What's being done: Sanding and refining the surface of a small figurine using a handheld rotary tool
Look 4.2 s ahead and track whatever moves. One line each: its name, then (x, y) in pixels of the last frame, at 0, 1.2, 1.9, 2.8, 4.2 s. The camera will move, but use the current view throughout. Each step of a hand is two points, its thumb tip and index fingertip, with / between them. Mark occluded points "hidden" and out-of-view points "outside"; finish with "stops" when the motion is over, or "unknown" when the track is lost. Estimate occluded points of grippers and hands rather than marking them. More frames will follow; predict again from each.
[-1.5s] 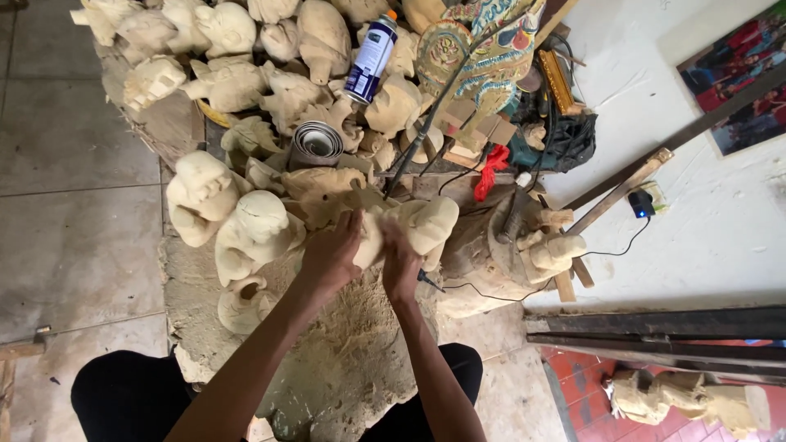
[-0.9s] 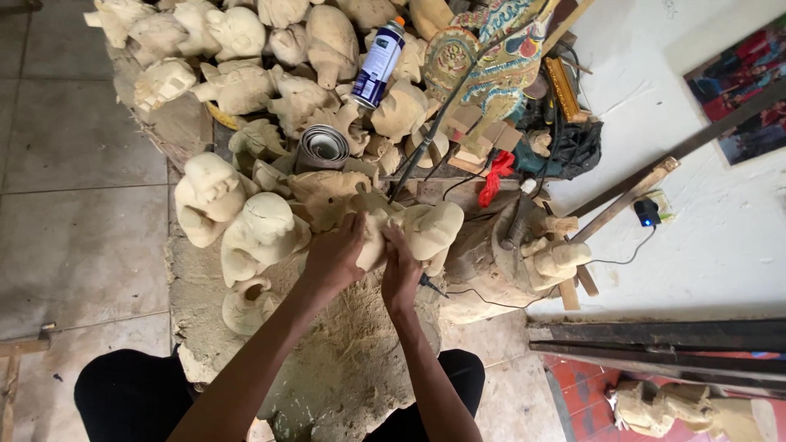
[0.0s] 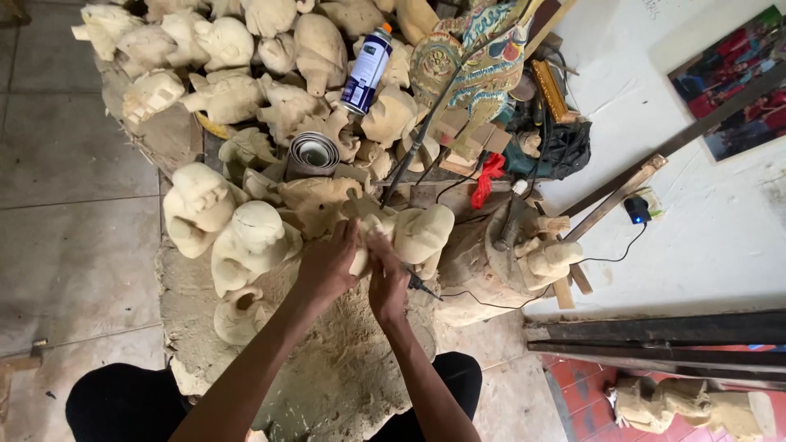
left hand: (349, 279)/(357, 221) (344, 274)/(351, 216) (350, 280)/(346, 215) (361, 243)/(352, 222) (351, 218)/(350, 221)

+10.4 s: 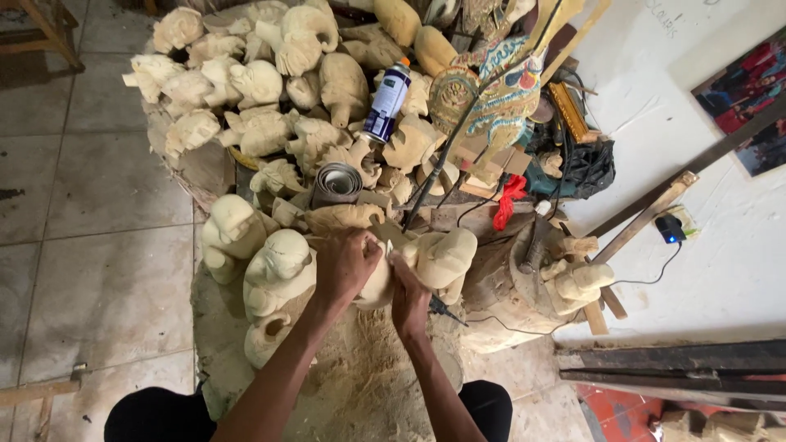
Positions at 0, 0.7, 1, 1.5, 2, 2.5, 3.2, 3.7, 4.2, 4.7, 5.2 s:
small folded piece of sandpaper: (392, 250) (384, 252) (380, 254) (390, 253) (393, 255) (399, 257) (396, 264) (388, 269) (399, 262) (387, 263) (384, 269)
left hand: (374, 243)/(371, 246) (370, 243)/(370, 244) (364, 243)/(368, 246) (366, 242)/(370, 245) (367, 243)/(371, 246) (375, 249)/(371, 244) (387, 289)/(386, 256) (373, 273)/(362, 247) (371, 261)/(367, 240) stops
right hand: (397, 271)/(388, 261) (384, 272)/(379, 260) (379, 276)/(374, 264) (387, 276)/(382, 266) (393, 275)/(390, 265) (404, 271)/(400, 258) (400, 275)/(392, 263) (390, 280)/(382, 268) (401, 278)/(393, 266) (387, 283)/(380, 268) (387, 285)/(378, 269)

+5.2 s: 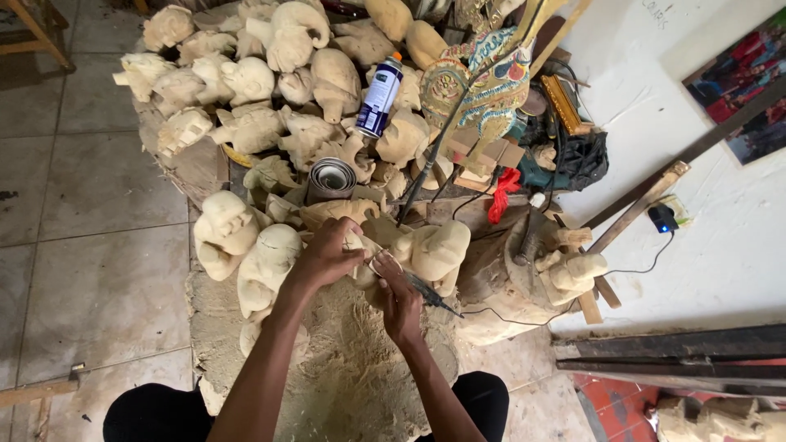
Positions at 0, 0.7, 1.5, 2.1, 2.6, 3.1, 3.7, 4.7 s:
pale carved wooden figurine: (361, 258) (372, 274) (361, 273) stops
small folded piece of sandpaper: (377, 262) (392, 254) (377, 259) (383, 260) (370, 263) (380, 257) (379, 265) (388, 258)
left hand: (364, 255)/(361, 235) (364, 278)/(376, 242) (365, 243)/(361, 244) (367, 242)/(363, 247) (365, 235)/(356, 237) (364, 234)/(357, 236) stops
right hand: (381, 278)/(372, 262) (397, 269)/(390, 256) (377, 280)/(370, 268) (381, 278)/(373, 267) (367, 283)/(360, 275) (382, 274)/(377, 265) (383, 294)/(378, 282) (388, 269)/(380, 261)

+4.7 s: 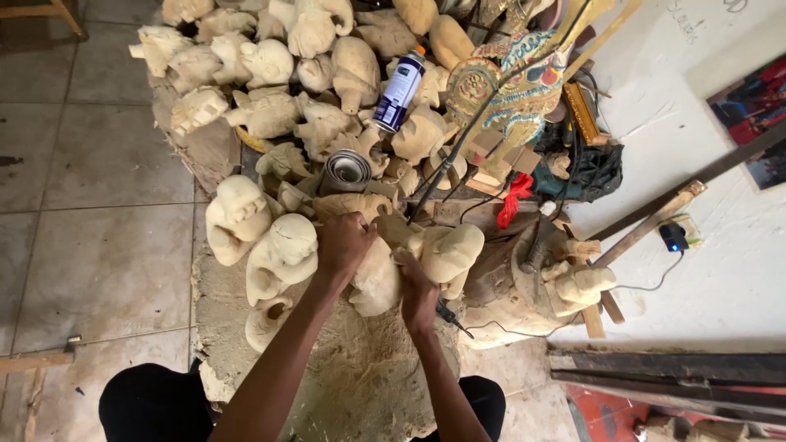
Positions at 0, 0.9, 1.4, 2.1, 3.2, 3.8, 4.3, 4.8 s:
left hand: (374, 224)/(368, 231) (377, 225)/(368, 229) (377, 230)/(369, 233) (377, 231)/(370, 237) (389, 228)/(378, 239) (389, 218)/(381, 227) (390, 219)/(381, 228) (397, 220)/(385, 224)

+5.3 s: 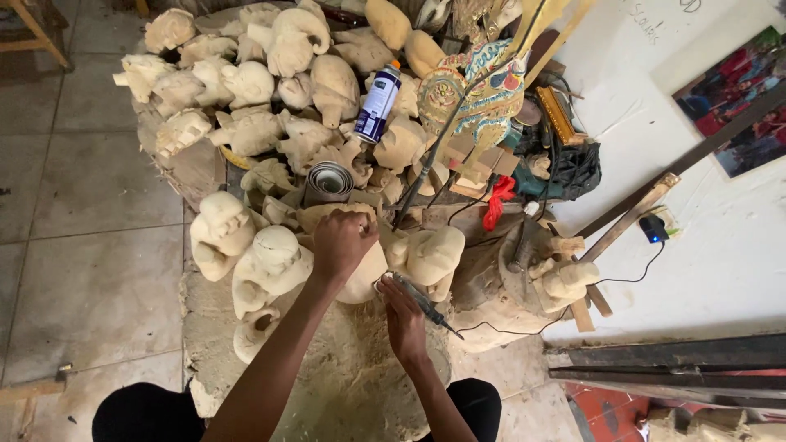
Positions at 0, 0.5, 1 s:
small folded piece of sandpaper: (382, 282) (384, 305) (382, 302)
left hand: (371, 225)/(364, 235) (368, 226)/(357, 237) (370, 244)/(360, 241)
right hand: (386, 298)/(376, 284) (379, 318)/(375, 311) (413, 308)/(405, 288)

